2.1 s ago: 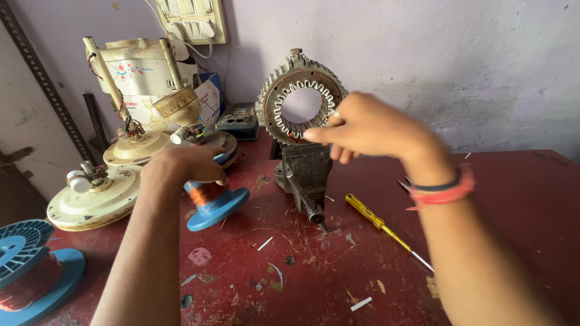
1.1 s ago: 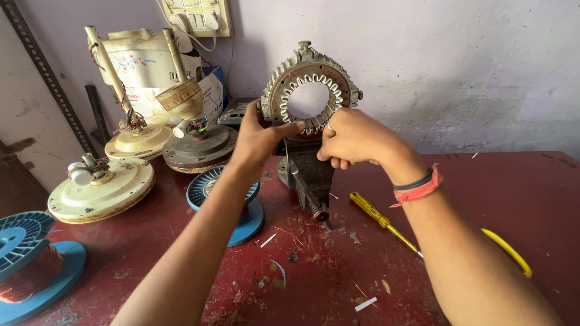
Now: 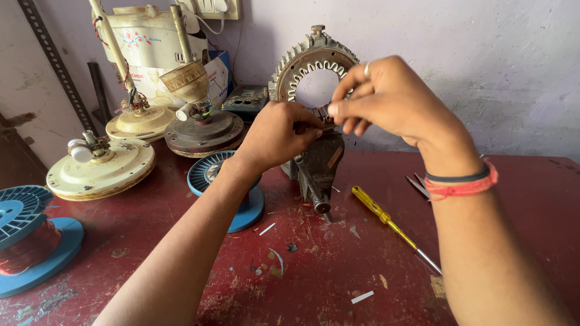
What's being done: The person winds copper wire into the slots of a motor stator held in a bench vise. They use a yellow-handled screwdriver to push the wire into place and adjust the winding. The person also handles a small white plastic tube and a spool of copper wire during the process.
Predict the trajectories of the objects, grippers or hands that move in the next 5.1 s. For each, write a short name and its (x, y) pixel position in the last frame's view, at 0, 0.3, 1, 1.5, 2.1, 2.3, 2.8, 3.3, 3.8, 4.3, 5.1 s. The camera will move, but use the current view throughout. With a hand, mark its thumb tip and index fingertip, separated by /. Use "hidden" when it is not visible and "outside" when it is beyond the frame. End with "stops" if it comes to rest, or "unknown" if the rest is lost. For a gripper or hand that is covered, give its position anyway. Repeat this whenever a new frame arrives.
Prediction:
thin copper wire strand: (324, 122) (326, 109) (331, 138) (334, 144) hidden hidden hidden (333, 156) (308, 118) (316, 102) (317, 121)
left hand: (318, 135)/(323, 126) (298, 119)/(300, 110) (313, 125)/(282, 92) (313, 124)/(289, 94) (309, 125)/(299, 93) (309, 125)/(300, 92) (308, 123)/(296, 91) (308, 122)/(298, 95) (297, 114)/(281, 77) (285, 82)/(283, 73) (314, 125)/(307, 126)
right hand: (335, 109)/(334, 105) (334, 102)/(327, 95) (332, 105)/(328, 101) (345, 101)/(333, 86) (306, 101)/(309, 96) (298, 94)/(304, 94) (301, 98)/(301, 101) (333, 102)/(326, 90) (315, 108)/(309, 98) (334, 101)/(333, 93) (327, 117)/(319, 108)

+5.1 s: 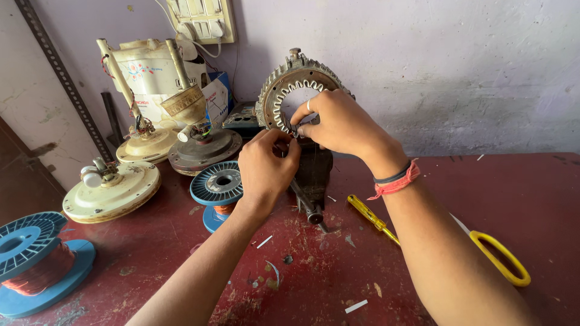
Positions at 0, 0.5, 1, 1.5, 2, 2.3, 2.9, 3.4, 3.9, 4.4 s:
left hand: (294, 140)/(289, 141) (298, 137)/(280, 140) (295, 138)/(291, 121) (296, 138)/(290, 123) (321, 161)/(293, 167) (313, 165)/(303, 162) (314, 166)/(306, 159) (275, 127)/(263, 113) (239, 94)/(284, 103) (247, 93)/(275, 97)
right hand: (306, 132)/(298, 124) (319, 116)/(305, 109) (318, 117)/(300, 106) (312, 130)/(297, 120) (310, 125)/(296, 117) (303, 121)/(291, 116) (305, 123)/(291, 116) (307, 128)/(293, 122) (309, 132)/(295, 110) (302, 130)/(297, 117)

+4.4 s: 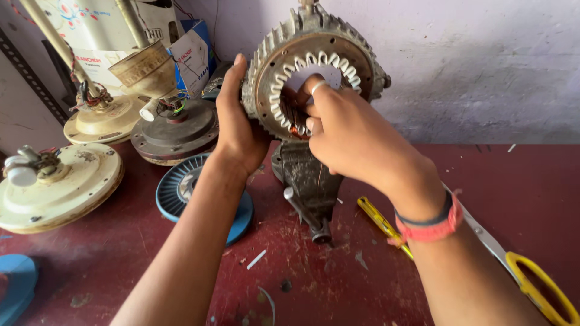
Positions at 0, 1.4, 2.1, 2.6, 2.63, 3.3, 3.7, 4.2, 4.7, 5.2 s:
thin copper wire strand: (295, 127) hidden (308, 95) (311, 101) (311, 102) (320, 105) (316, 104) (317, 103) (315, 112) (316, 118)
left hand: (235, 59)/(278, 64) (294, 23)/(317, 57) (245, 8)/(304, 88) (238, 17)/(303, 88) (237, 19)/(302, 89) (231, 30)/(303, 89) (231, 27)/(300, 87) (237, 55)/(297, 90) (245, 71)/(296, 99) (299, 130)/(276, 75)
right hand: (318, 122)/(310, 98) (327, 94)/(319, 84) (308, 101)/(316, 96) (309, 105)/(319, 108) (309, 107)/(318, 108) (325, 115)/(329, 103) (323, 109)/(324, 103) (321, 111)/(325, 110) (323, 127)/(319, 114) (323, 132)/(322, 111)

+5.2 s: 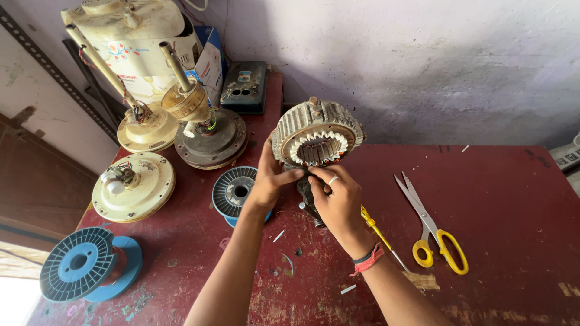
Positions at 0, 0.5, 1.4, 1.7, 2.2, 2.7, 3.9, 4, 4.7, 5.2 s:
thin copper wire strand: (308, 170) (311, 169) (314, 152) (310, 147) (318, 164) (324, 177) hidden hidden hidden hidden
left hand: (299, 176)/(284, 132) (310, 170)/(299, 141) (307, 173)/(307, 144) (306, 171)/(307, 141) (307, 172)/(307, 143) (309, 172)/(305, 141) (309, 173)/(308, 146) (309, 174)/(308, 147) (310, 170)/(304, 142) (309, 170)/(304, 142)
right hand: (312, 178)/(311, 167) (313, 175)/(316, 168) (315, 155)/(318, 151) (311, 146)/(312, 141) (319, 167)/(322, 161) (327, 188)/(327, 180) (320, 166)/(326, 139) (320, 166)/(325, 140) (322, 168)/(325, 142) (356, 169)/(375, 147)

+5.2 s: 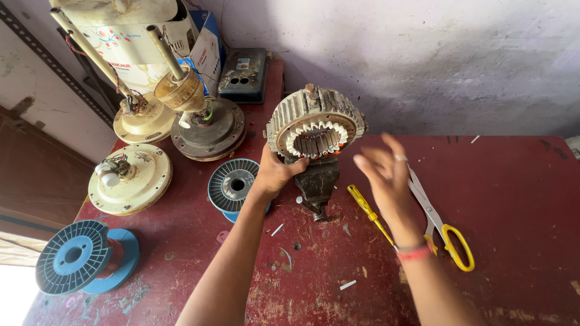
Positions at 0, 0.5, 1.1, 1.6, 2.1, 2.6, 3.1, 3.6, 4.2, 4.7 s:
yellow-handled screwdriver: (376, 220) (373, 228) (365, 225) (342, 224) (340, 223) (336, 215) (331, 210) (324, 209) (314, 189) (316, 188)
right hand: (357, 164)/(379, 140) (377, 232)/(377, 222) (365, 190)/(369, 183) (349, 187)/(350, 180) (350, 189)/(350, 182) (346, 187)/(346, 180) (341, 193)/(346, 190) (331, 195)/(333, 195) (323, 185)/(326, 185) (327, 186)/(328, 191)

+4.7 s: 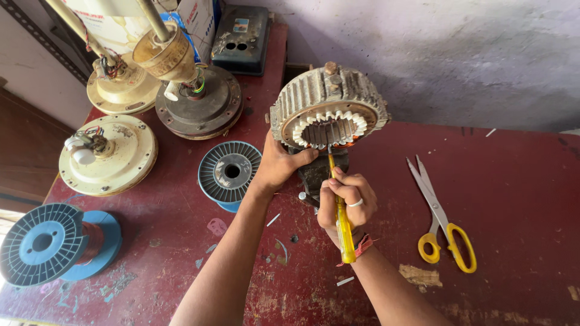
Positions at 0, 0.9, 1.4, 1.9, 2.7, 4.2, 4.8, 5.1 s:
yellow-handled screwdriver: (341, 205) (342, 206) (343, 207) (343, 200) (341, 214) (357, 218) (354, 211) (348, 209)
right hand: (333, 180)/(335, 186) (331, 181)/(337, 184) (328, 177)/(322, 172) (322, 180)/(337, 190) (321, 192)/(332, 201) (341, 193)/(348, 204) (339, 182)/(334, 186) (332, 181)/(336, 191)

